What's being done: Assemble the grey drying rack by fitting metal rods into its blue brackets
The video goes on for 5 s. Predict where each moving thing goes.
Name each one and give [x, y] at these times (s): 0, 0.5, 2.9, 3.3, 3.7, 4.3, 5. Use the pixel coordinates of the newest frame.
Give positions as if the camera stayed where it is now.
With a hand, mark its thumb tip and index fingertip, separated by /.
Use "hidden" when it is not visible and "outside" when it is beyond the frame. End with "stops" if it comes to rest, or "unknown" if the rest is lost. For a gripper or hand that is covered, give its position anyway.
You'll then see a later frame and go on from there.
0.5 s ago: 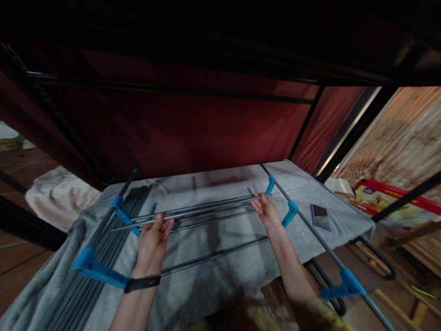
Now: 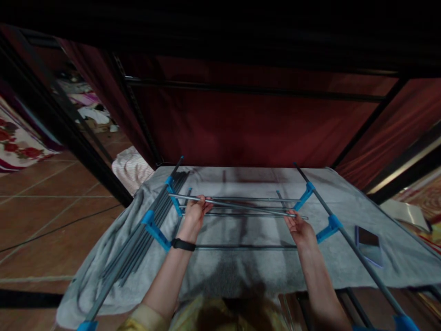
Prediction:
left hand: [206, 198]/[204, 197] [197, 193]/[197, 194] unknown
right hand: [296, 216]/[296, 213] [303, 216]/[303, 213] [301, 200]/[292, 198] [299, 203]/[290, 204] [302, 207]/[294, 207] [281, 207]/[280, 207] [282, 207]/[281, 207]

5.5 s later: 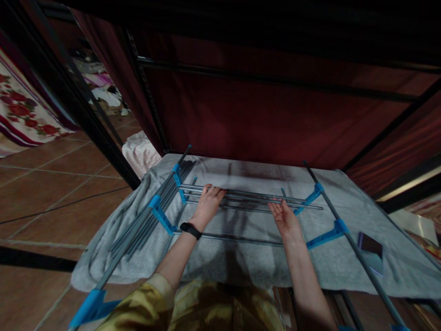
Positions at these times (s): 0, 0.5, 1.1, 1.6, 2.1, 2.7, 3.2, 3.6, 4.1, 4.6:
grey metal rod: [246, 199] [245, 198] [241, 195] [241, 194] [241, 194] [240, 193] [237, 197] [238, 201] [233, 209] [232, 215]
left hand: [219, 198]/[227, 194] [218, 198]/[227, 193] [219, 197]/[215, 195] [219, 197]/[215, 194] [219, 197]/[215, 194] [220, 198]/[217, 194] [219, 198]/[217, 196] [221, 202]/[220, 199] [217, 211]/[219, 209] [214, 216]/[219, 216]
right hand: [282, 200]/[281, 201] [286, 203]/[287, 202] [290, 200]/[293, 197] [299, 196]/[298, 194] [299, 191]/[297, 193] [299, 190]/[298, 193] [295, 200]/[296, 198] [295, 205]/[295, 205] [286, 216]/[288, 216] [279, 220]/[283, 222]

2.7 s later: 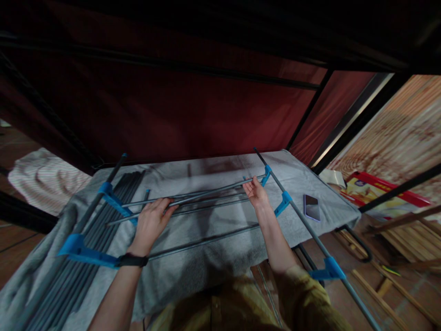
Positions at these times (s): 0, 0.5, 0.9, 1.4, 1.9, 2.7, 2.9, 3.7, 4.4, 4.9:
grey metal rod: [199, 196] [197, 200] [199, 204] [197, 214] [198, 220] [205, 220] [205, 221] [207, 218] [204, 209] [214, 199]
left hand: [176, 208]/[173, 205] [175, 208]/[174, 206] [179, 212]/[179, 209] [179, 222]/[181, 219] [177, 228]/[184, 226] [182, 230]/[191, 225] [184, 230]/[190, 227] [181, 227]/[189, 219] [145, 233]/[143, 226] [156, 232]/[156, 228]
right hand: [253, 177]/[253, 180] [252, 186]/[252, 185] [254, 191]/[253, 191] [249, 203]/[250, 202] [245, 208]/[248, 209] [245, 212]/[248, 210] [247, 212]/[248, 209] [254, 208]/[253, 206] [250, 189]/[253, 192] [252, 176]/[254, 176]

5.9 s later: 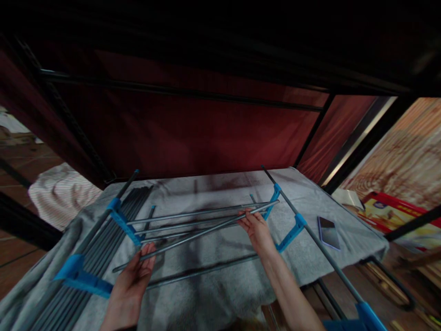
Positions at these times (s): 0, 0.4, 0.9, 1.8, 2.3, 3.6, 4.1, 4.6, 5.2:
grey metal rod: [205, 232] [202, 240] [206, 241] [194, 229] [200, 230] [209, 227] stops
left hand: [144, 256]/[143, 246] [147, 255]/[144, 250] [172, 244]/[168, 243] [197, 229]/[193, 229] [192, 228]/[187, 230] [192, 237]/[192, 228] [194, 237]/[197, 231] [197, 234]/[199, 228] [195, 232]/[197, 226]
right hand: [247, 212]/[248, 212] [248, 224]/[251, 225] [253, 232]/[254, 231] [252, 233]/[254, 230] [253, 226]/[253, 225] [251, 208]/[251, 209] [250, 206]/[251, 208] [250, 202]/[251, 204] [249, 202]/[251, 203]

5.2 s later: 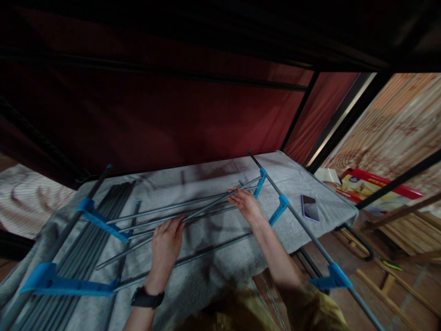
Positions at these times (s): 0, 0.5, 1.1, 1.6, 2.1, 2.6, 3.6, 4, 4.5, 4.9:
grey metal rod: [196, 214] [193, 215] [204, 215] [204, 219] [206, 220] [204, 216] [193, 216] stops
left hand: [182, 223]/[184, 217] [179, 224]/[181, 217] [172, 227]/[180, 221] [175, 228]/[180, 222] [177, 230]/[184, 222] [165, 237]/[180, 223] [162, 237]/[162, 231] [165, 236]/[164, 231] [167, 236]/[166, 230] [169, 235]/[169, 229]
right hand: [235, 188]/[237, 190] [237, 192]/[239, 193] [249, 202]/[248, 202] [249, 204]/[249, 204] [250, 206]/[250, 205] [246, 201]/[248, 204] [242, 190]/[243, 191] [245, 188]/[246, 190] stops

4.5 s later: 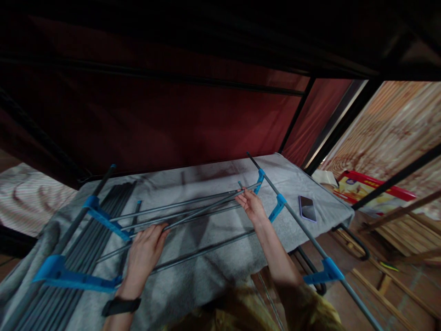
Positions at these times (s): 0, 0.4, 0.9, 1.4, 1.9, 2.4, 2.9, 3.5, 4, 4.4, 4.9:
grey metal rod: [194, 214] [196, 215] [195, 219] [203, 214] [205, 216] [199, 216] [200, 214] [193, 218] [178, 220] [174, 224] [159, 215]
left hand: [168, 233]/[168, 228] [171, 232]/[170, 227] [177, 230]/[171, 229] [175, 226]/[180, 222] [176, 226]/[183, 219] [173, 228]/[178, 223] [162, 234]/[166, 229] [156, 228]/[160, 220] [138, 227]/[90, 217] [126, 220]/[94, 217] [163, 217]/[145, 207]
right hand: [244, 189]/[245, 191] [245, 191]/[246, 192] [247, 195]/[247, 196] [253, 203]/[252, 202] [255, 205]/[254, 203] [251, 197]/[251, 198] [248, 189]/[248, 190] [251, 207]/[252, 206] [248, 215]/[249, 212] unknown

